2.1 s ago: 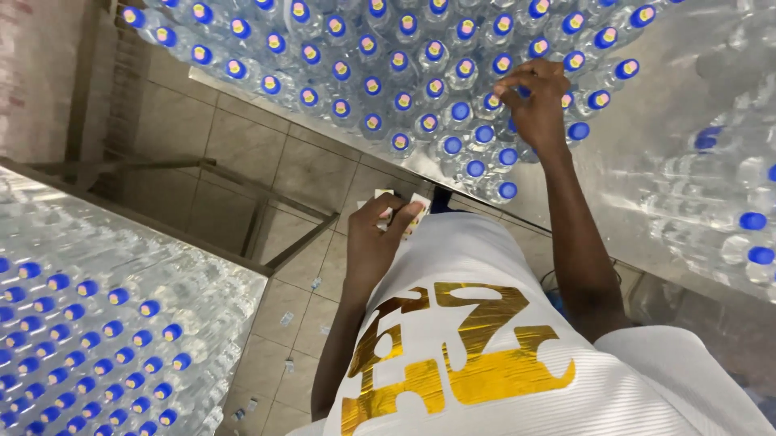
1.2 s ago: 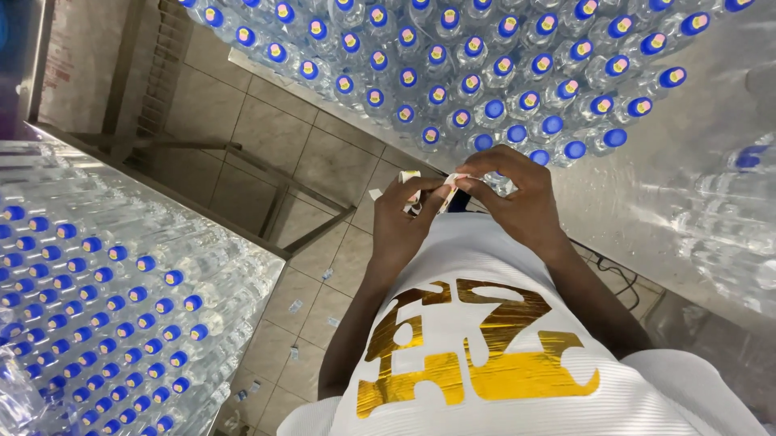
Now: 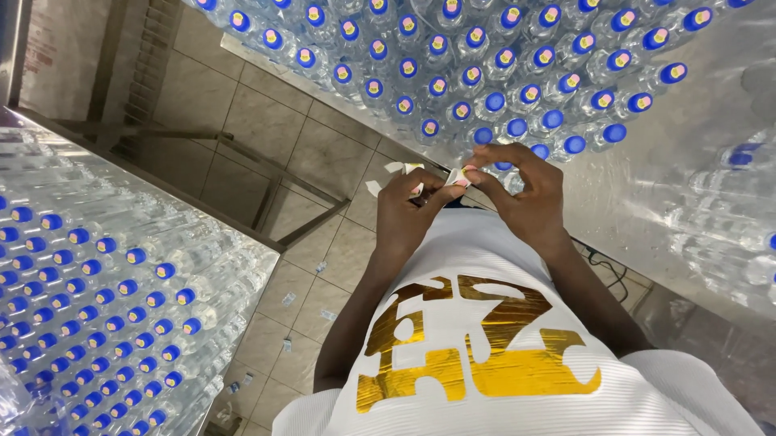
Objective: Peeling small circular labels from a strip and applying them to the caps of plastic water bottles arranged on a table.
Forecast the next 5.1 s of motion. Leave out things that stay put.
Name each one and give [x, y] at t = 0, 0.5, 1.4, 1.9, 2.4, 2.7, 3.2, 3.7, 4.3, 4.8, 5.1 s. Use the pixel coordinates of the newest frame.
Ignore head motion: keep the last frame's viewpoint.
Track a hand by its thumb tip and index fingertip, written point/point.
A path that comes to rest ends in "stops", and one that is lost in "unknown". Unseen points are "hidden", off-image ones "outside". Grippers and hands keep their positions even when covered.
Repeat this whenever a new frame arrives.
white label backing strip: [456, 178] [459, 180] [459, 179] [463, 176] [443, 182] [437, 182] stops
round pink and yellow label: [468, 168] [475, 156] [481, 140] [497, 120] [521, 59] [514, 62] [523, 50] hidden hidden hidden [540, 94]
round pink and yellow label: hidden hidden [476, 168] [481, 157] [508, 86] [502, 90] [505, 77] [493, 108] [508, 113] [521, 118] [528, 121]
left hand: [464, 189]/[447, 188] [465, 187]/[448, 166] [469, 189]/[449, 185] [464, 186]/[452, 188] [445, 190]/[426, 206] [439, 188]/[424, 206] stops
right hand: [466, 177]/[476, 151] [475, 174]/[487, 129] [474, 179]/[490, 134] [474, 170]/[496, 124] [502, 96]/[517, 61] [497, 91]/[503, 68] [499, 86]/[503, 63] [490, 128]/[502, 92] [485, 135]/[480, 115] [498, 119]/[501, 92] [527, 117]/[544, 93]

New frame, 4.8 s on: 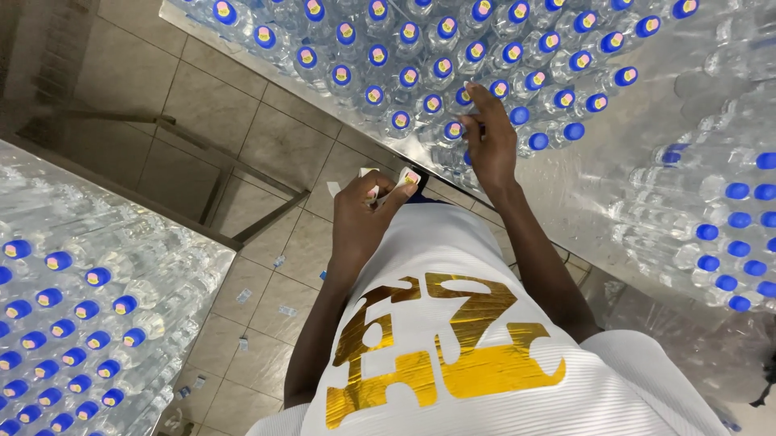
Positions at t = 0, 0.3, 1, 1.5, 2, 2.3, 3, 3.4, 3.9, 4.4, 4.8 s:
white label backing strip: [409, 179] [407, 177] [411, 173] [407, 173] [426, 179] [425, 195] [427, 172] [436, 192] [423, 201] [412, 203] [415, 207]
round pink and yellow label: hidden [508, 90] [507, 101] [492, 107] [466, 125] [466, 123] [474, 124] [479, 131] [520, 97] hidden hidden
round pink and yellow label: [489, 114] [496, 117] [491, 124] [487, 134] [454, 148] [450, 146] hidden hidden hidden hidden hidden
left hand: [414, 186]/[396, 196] [411, 184]/[395, 197] [414, 181]/[400, 192] [416, 169]/[411, 168] [429, 161]/[444, 144] [436, 163]/[447, 143] [437, 165]/[451, 143] [448, 165]/[459, 149] [434, 171]/[445, 156] [420, 175]/[428, 160] [426, 182]/[435, 165]
right hand: [467, 114]/[472, 87] [495, 113]/[512, 89] [490, 123]/[503, 100] [491, 133]/[495, 106] [459, 152]/[469, 122] [456, 149]/[472, 119] [460, 150]/[478, 119] [464, 153]/[484, 126] [504, 126]/[520, 97] [492, 128]/[499, 97] [486, 123]/[488, 108]

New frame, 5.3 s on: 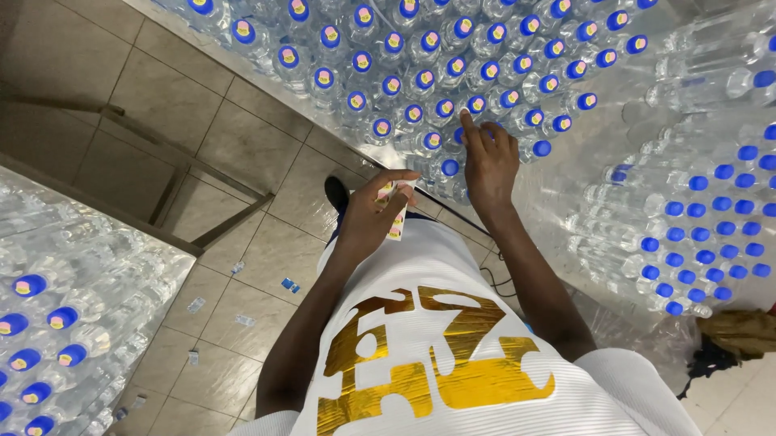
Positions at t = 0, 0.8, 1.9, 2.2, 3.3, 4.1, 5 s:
white label backing strip: [395, 218] [391, 219] [392, 213] [393, 211] [375, 227] [466, 248] [501, 272]
left hand: [409, 192]/[419, 175] [401, 191]/[412, 175] [400, 186]/[411, 171] [406, 191]/[408, 164] [383, 235]/[368, 230] [463, 253]/[468, 248] [503, 278]/[486, 287]
right hand: [464, 135]/[464, 114] [465, 122]/[473, 97] [496, 126]/[506, 114] [502, 120]/[504, 115] [387, 230]/[381, 214] [479, 245]/[479, 234] [518, 280]/[530, 266]

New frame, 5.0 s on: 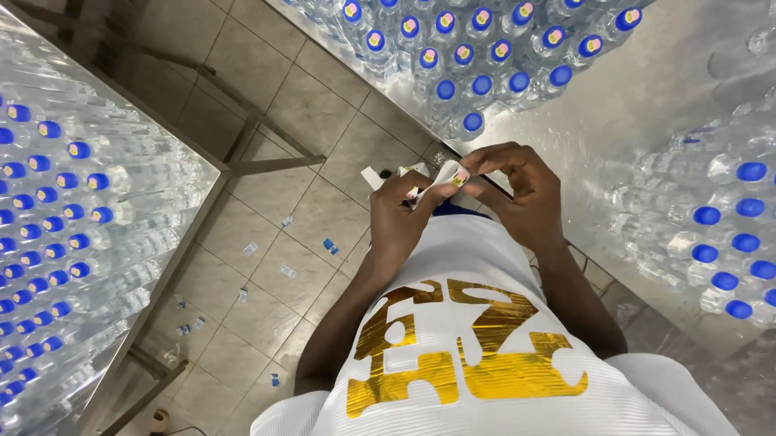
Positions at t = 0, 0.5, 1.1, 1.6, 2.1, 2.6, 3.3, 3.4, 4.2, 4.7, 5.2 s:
white label backing strip: [451, 176] [423, 181] [409, 170] [419, 168] [424, 167] [417, 177] [400, 177] [397, 175] [400, 166] [399, 166] [393, 172]
round pink and yellow label: [461, 177] [439, 162] [452, 117] [453, 108] [449, 125] [449, 118] [602, 35] [603, 30] hidden hidden [543, 45]
round pink and yellow label: hidden hidden [427, 156] [437, 138] [436, 143] [436, 148] [581, 60] [579, 56] hidden hidden [533, 59]
left hand: [455, 185]/[439, 196] [419, 190]/[421, 177] [414, 181]/[405, 172] [419, 173]/[418, 161] [424, 175]/[416, 175] [426, 175]/[424, 167] [404, 172]/[396, 179] [401, 170]/[394, 176] [402, 161]/[396, 173] [401, 164]/[393, 174] [396, 167]/[388, 177]
right hand: [466, 184]/[479, 167] [436, 174]/[457, 147] [426, 173]/[463, 118] [432, 168]/[462, 112] [433, 176]/[458, 129] [426, 172]/[443, 126] [568, 68]/[604, 39] [567, 66]/[605, 34] [566, 60]/[585, 27] [564, 53]/[599, 21] [523, 77]/[551, 43]

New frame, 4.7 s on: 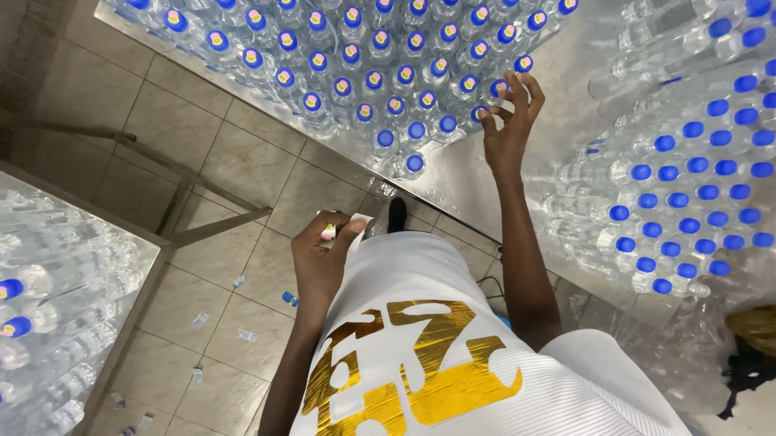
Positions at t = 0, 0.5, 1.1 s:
right hand: [481, 104]/[503, 77] [451, 127]/[469, 97] [454, 126]/[472, 102]

